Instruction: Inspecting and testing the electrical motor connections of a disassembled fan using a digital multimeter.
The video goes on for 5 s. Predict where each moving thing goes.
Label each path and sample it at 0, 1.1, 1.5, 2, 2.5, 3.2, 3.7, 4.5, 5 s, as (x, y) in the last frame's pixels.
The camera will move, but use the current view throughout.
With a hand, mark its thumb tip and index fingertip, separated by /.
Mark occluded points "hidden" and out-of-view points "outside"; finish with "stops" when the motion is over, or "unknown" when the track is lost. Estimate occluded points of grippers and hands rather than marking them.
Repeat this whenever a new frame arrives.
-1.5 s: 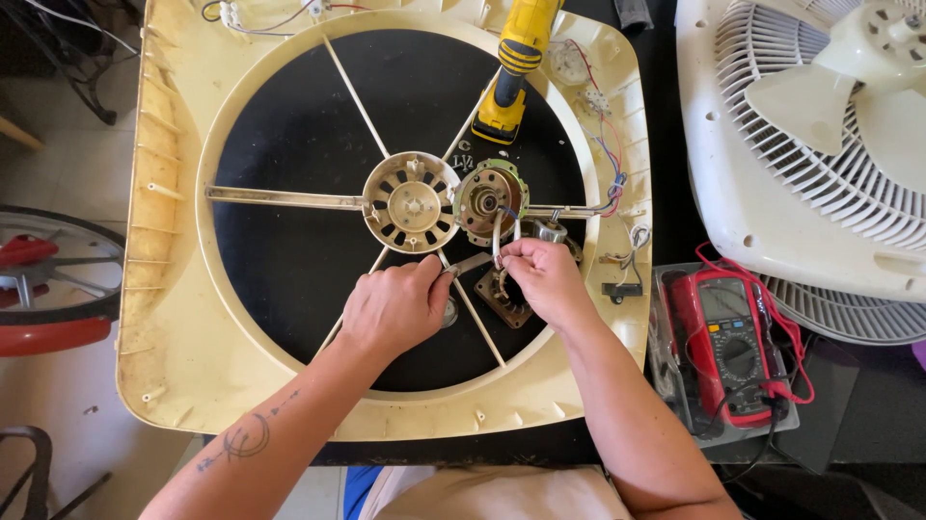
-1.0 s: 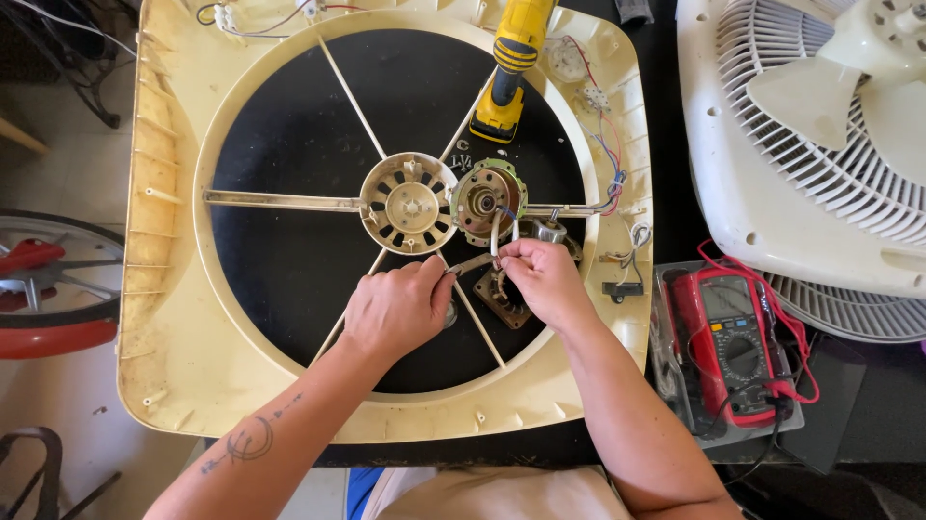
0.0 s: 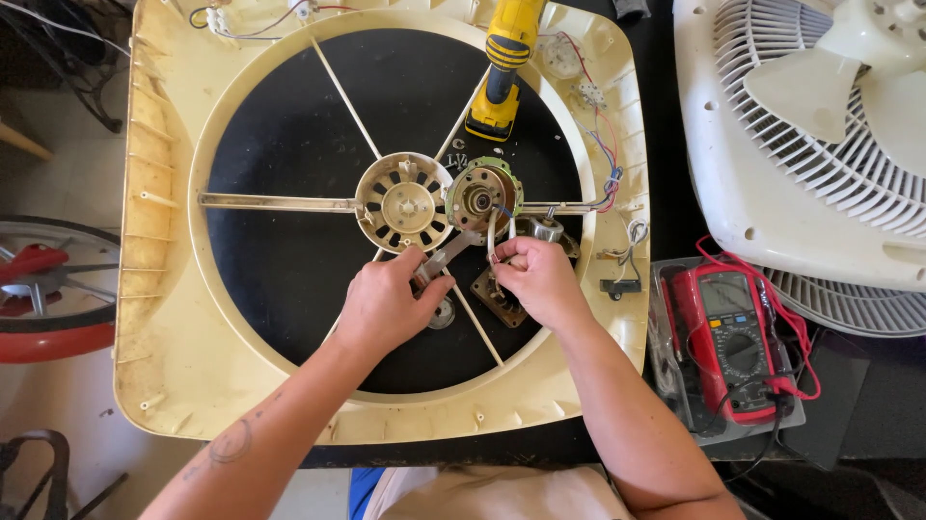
silver utility knife: (430, 267) (425, 283) (428, 288) (433, 285) (433, 281) (433, 277) (434, 266) (439, 273) (438, 289)
left hand: (442, 282)/(425, 277) (447, 296)/(438, 265) (449, 306)/(443, 267) (448, 303)/(449, 265) (448, 297)/(450, 261) (452, 290)/(455, 253) (458, 277)/(453, 240) (437, 283)/(430, 286) (443, 295)/(432, 299)

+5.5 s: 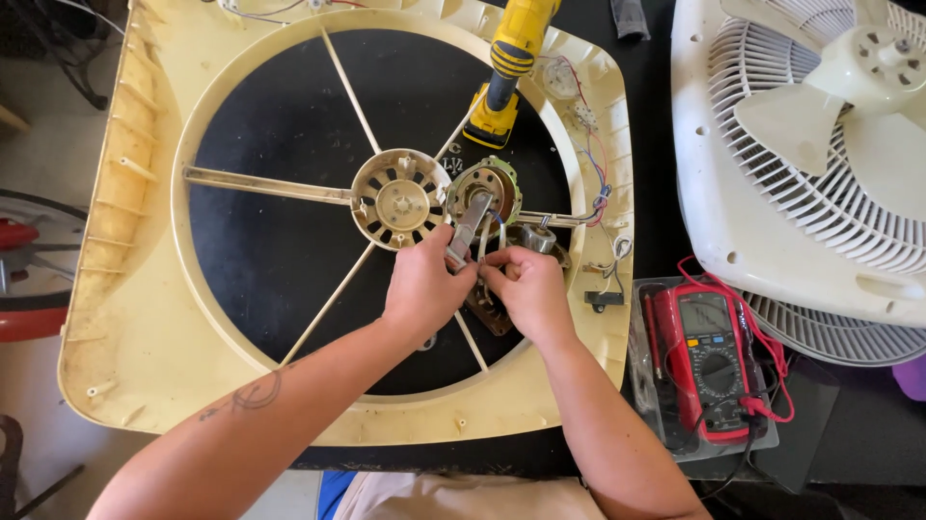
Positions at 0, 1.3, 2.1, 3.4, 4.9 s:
silver utility knife: (457, 253) (446, 247) (455, 250) (452, 249) (449, 270)
left hand: (468, 266)/(458, 260) (467, 258)/(460, 254) (476, 264)/(466, 258) (477, 262)/(464, 255) (450, 275)/(436, 282)

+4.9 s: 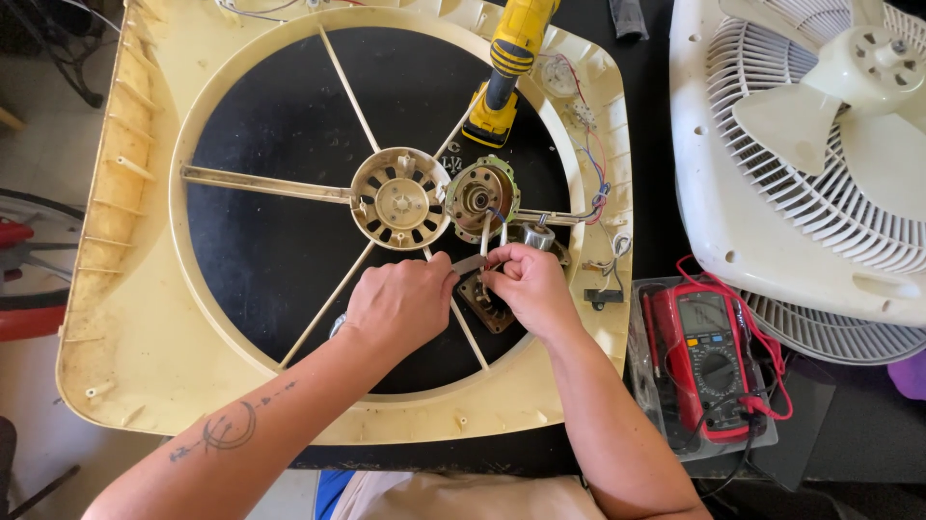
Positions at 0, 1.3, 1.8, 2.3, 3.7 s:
silver utility knife: (449, 272) (448, 273) (447, 267) (448, 272) (426, 275)
left hand: (450, 277)/(435, 284) (450, 276)/(434, 282) (446, 277)/(432, 280) (449, 280)/(431, 284) (446, 292)/(415, 290)
right hand: (479, 281)/(485, 270) (479, 281)/(486, 270) (481, 283)/(484, 271) (479, 282)/(484, 273) (490, 263)/(498, 268)

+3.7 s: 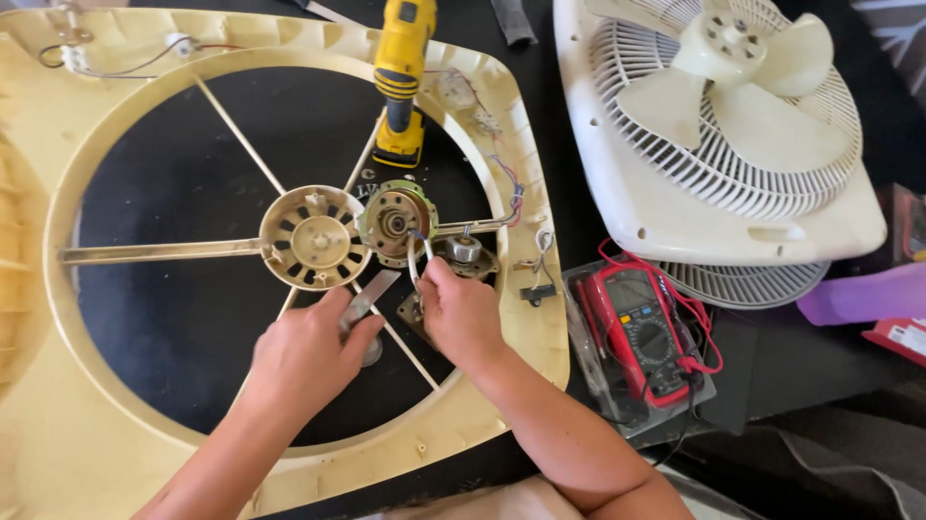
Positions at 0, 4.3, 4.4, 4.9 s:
silver utility knife: (352, 311) hidden hidden outside
white-sleeved motor wires: (417, 260) hidden hidden (431, 285)
left hand: (374, 324)/(344, 328) (288, 472)/(295, 439) (271, 504)/(293, 483) (334, 502)/(326, 509)
right hand: (418, 285)/(427, 288) outside outside outside

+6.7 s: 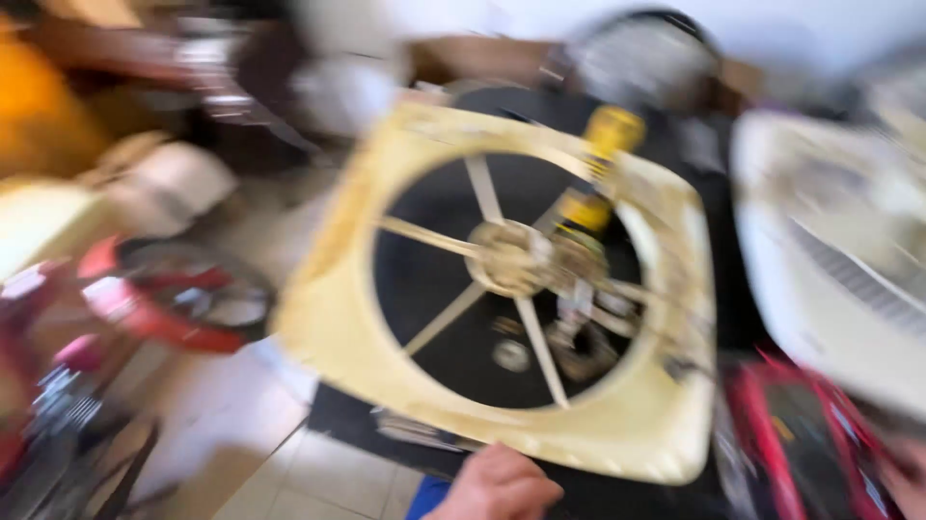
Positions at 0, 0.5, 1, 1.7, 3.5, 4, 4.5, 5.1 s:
red multimeter probe: (826, 372) (852, 374) (884, 376) (884, 374) (783, 385) (812, 365) (836, 349) (794, 320)
black multimeter probe: hidden hidden hidden hidden hidden hidden (892, 376) (845, 351)
left hand: (547, 506)/(555, 491) (535, 477)/(543, 476) (707, 432)/(723, 423) (901, 374)/(862, 364) (804, 407)/(747, 381) (861, 434)/(867, 401) (841, 371)/(817, 368) (799, 345)/(801, 333)

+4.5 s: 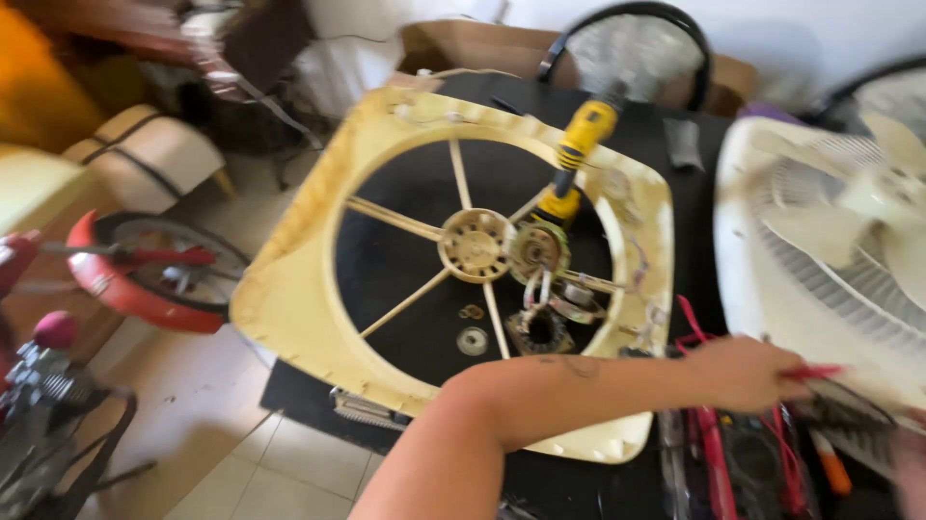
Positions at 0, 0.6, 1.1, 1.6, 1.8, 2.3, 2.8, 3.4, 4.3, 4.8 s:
red multimeter probe: (810, 373) (764, 341) (753, 312) (803, 370) (814, 380) (780, 369) (732, 333) (618, 492) (676, 449) (494, 461)
black multimeter probe: (865, 404) (823, 378) (789, 330) (823, 340) (826, 340) (820, 337) (817, 309) (658, 493) (843, 518) outside
left hand: (814, 395)/(794, 393) (774, 367)/(778, 355) (774, 335)/(779, 342) (814, 401)/(822, 392) (822, 405)/(830, 407) (789, 399)/(802, 379) (779, 354)/(781, 357) outside (708, 466)/(718, 466) (508, 493)/(471, 434)
right hand: (864, 429)/(879, 406) (839, 442)/(854, 443) (828, 430)/(841, 424) (794, 384)/(785, 374) (781, 382)/(777, 382) (770, 374)/(775, 355) outside/(910, 390) outside outside outside

